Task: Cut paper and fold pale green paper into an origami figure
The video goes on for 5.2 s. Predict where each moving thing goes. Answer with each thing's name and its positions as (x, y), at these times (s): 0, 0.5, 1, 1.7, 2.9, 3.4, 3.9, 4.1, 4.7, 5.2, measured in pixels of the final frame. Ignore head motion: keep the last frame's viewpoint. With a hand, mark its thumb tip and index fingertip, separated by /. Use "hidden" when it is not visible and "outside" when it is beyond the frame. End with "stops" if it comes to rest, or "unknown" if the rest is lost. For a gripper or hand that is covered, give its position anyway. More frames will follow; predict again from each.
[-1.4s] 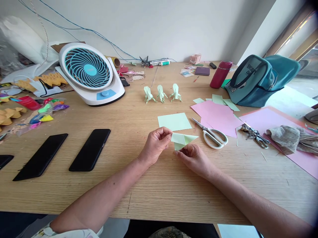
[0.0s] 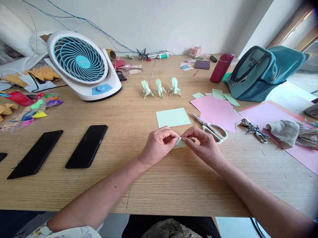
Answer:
folded pale green paper triangle: (180, 143) (180, 144) (179, 141) (185, 142) (180, 130) (177, 127) (177, 127) (175, 129) (174, 133) (176, 134)
left hand: (177, 138)/(179, 142) (178, 140)/(176, 144) (176, 134)/(174, 138) (181, 135)/(176, 137) (178, 131)/(172, 134) (175, 129)/(169, 131) (179, 133)/(174, 136) (181, 135)/(177, 138) (183, 138)/(181, 139) (180, 135)/(173, 139)
right hand: (183, 139)/(183, 141) (183, 140)/(183, 143) (187, 133)/(184, 135) (183, 138)/(184, 138) (190, 130)/(180, 132) (181, 137)/(181, 141) (183, 133)/(182, 140) (182, 135)/(183, 141) (183, 136)/(185, 142) (183, 135)/(185, 142)

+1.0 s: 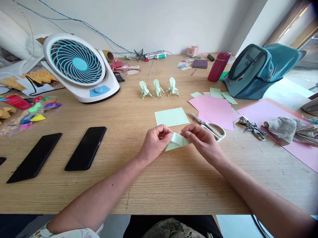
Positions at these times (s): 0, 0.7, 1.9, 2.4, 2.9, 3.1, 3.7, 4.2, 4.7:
folded pale green paper triangle: (177, 141) (183, 141) (177, 130) (175, 127) (175, 127) (173, 128) (172, 133) (174, 134) (174, 136)
left hand: (174, 134)/(172, 138) (179, 135)/(174, 137) (176, 131)/(170, 134) (173, 128)/(167, 131) (177, 133)/(172, 136) (179, 135)/(176, 137) (181, 138)/(180, 139) (178, 135)/(172, 139) (179, 137)/(173, 141)
right hand: (185, 133)/(182, 135) (181, 137)/(182, 137) (188, 129)/(178, 132) (179, 137)/(179, 140) (181, 133)/(180, 140) (180, 135)/(181, 141) (181, 135)/(183, 141) (181, 135)/(183, 141) (178, 139)/(180, 143)

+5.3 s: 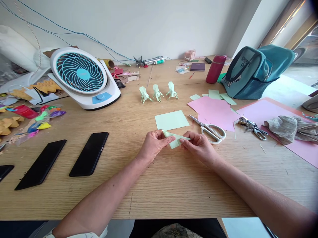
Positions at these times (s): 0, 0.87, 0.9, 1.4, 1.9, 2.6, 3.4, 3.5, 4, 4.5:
left hand: (178, 139)/(171, 140) (178, 140)/(175, 143) (178, 140)/(175, 142) (178, 140)/(174, 141) (178, 139)/(173, 141) (175, 137)/(172, 138) (172, 132)/(169, 137) (171, 131)/(169, 137) (176, 136)/(171, 141) (174, 132)/(170, 137)

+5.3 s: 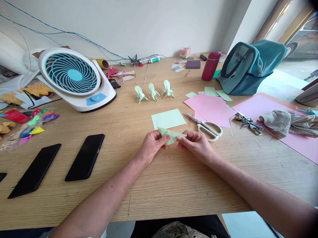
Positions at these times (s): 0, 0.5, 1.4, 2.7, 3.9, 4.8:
folded pale green paper triangle: (170, 136) (167, 133) (171, 131) (175, 133) (176, 139) (176, 141)

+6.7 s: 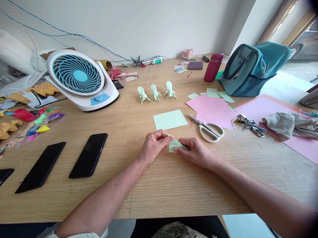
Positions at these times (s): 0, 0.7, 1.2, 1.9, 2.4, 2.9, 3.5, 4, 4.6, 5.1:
folded pale green paper triangle: (175, 145) (178, 137) (182, 140) (175, 133) (171, 135) (165, 129) (166, 132) (162, 134) stops
white-handled scissors: (206, 128) (206, 128) (206, 128) (206, 128) (206, 128) (203, 126) (189, 129) (178, 145) stops
left hand: (175, 138)/(171, 142) (175, 140)/(166, 150) (177, 141)/(171, 149) (175, 137)/(169, 143) (169, 131)/(166, 137) (162, 127)/(159, 129) (163, 127)/(159, 132) (159, 128)/(157, 132) stops
right hand: (175, 150)/(184, 154) (176, 141)/(182, 148) (181, 135)/(186, 145) (174, 142)/(181, 149) (175, 144)/(177, 153) (205, 129)/(210, 128) (187, 136)/(193, 139) (180, 146)/(182, 158) (176, 148)/(181, 159) (176, 148)/(181, 158)

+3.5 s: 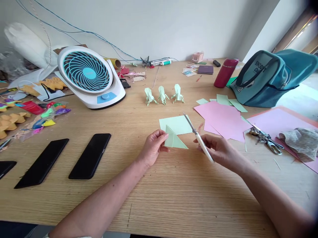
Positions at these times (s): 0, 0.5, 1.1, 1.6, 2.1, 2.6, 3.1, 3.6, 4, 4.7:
folded pale green paper triangle: (173, 139) (169, 141) (169, 142) (169, 142) (165, 139) (171, 145) (171, 146) (172, 147) stops
white-handled scissors: (199, 139) (188, 158) stops
left hand: (170, 135)/(166, 139) (167, 135)/(163, 139) (167, 137)/(162, 140) (165, 136)/(163, 139) (163, 134)/(162, 136) (168, 139)/(166, 141) stops
right hand: (196, 147)/(202, 150) (189, 159)/(188, 170) (184, 160)/(187, 170) (184, 160)/(188, 170) (184, 160)/(187, 171) (183, 160)/(186, 170) stops

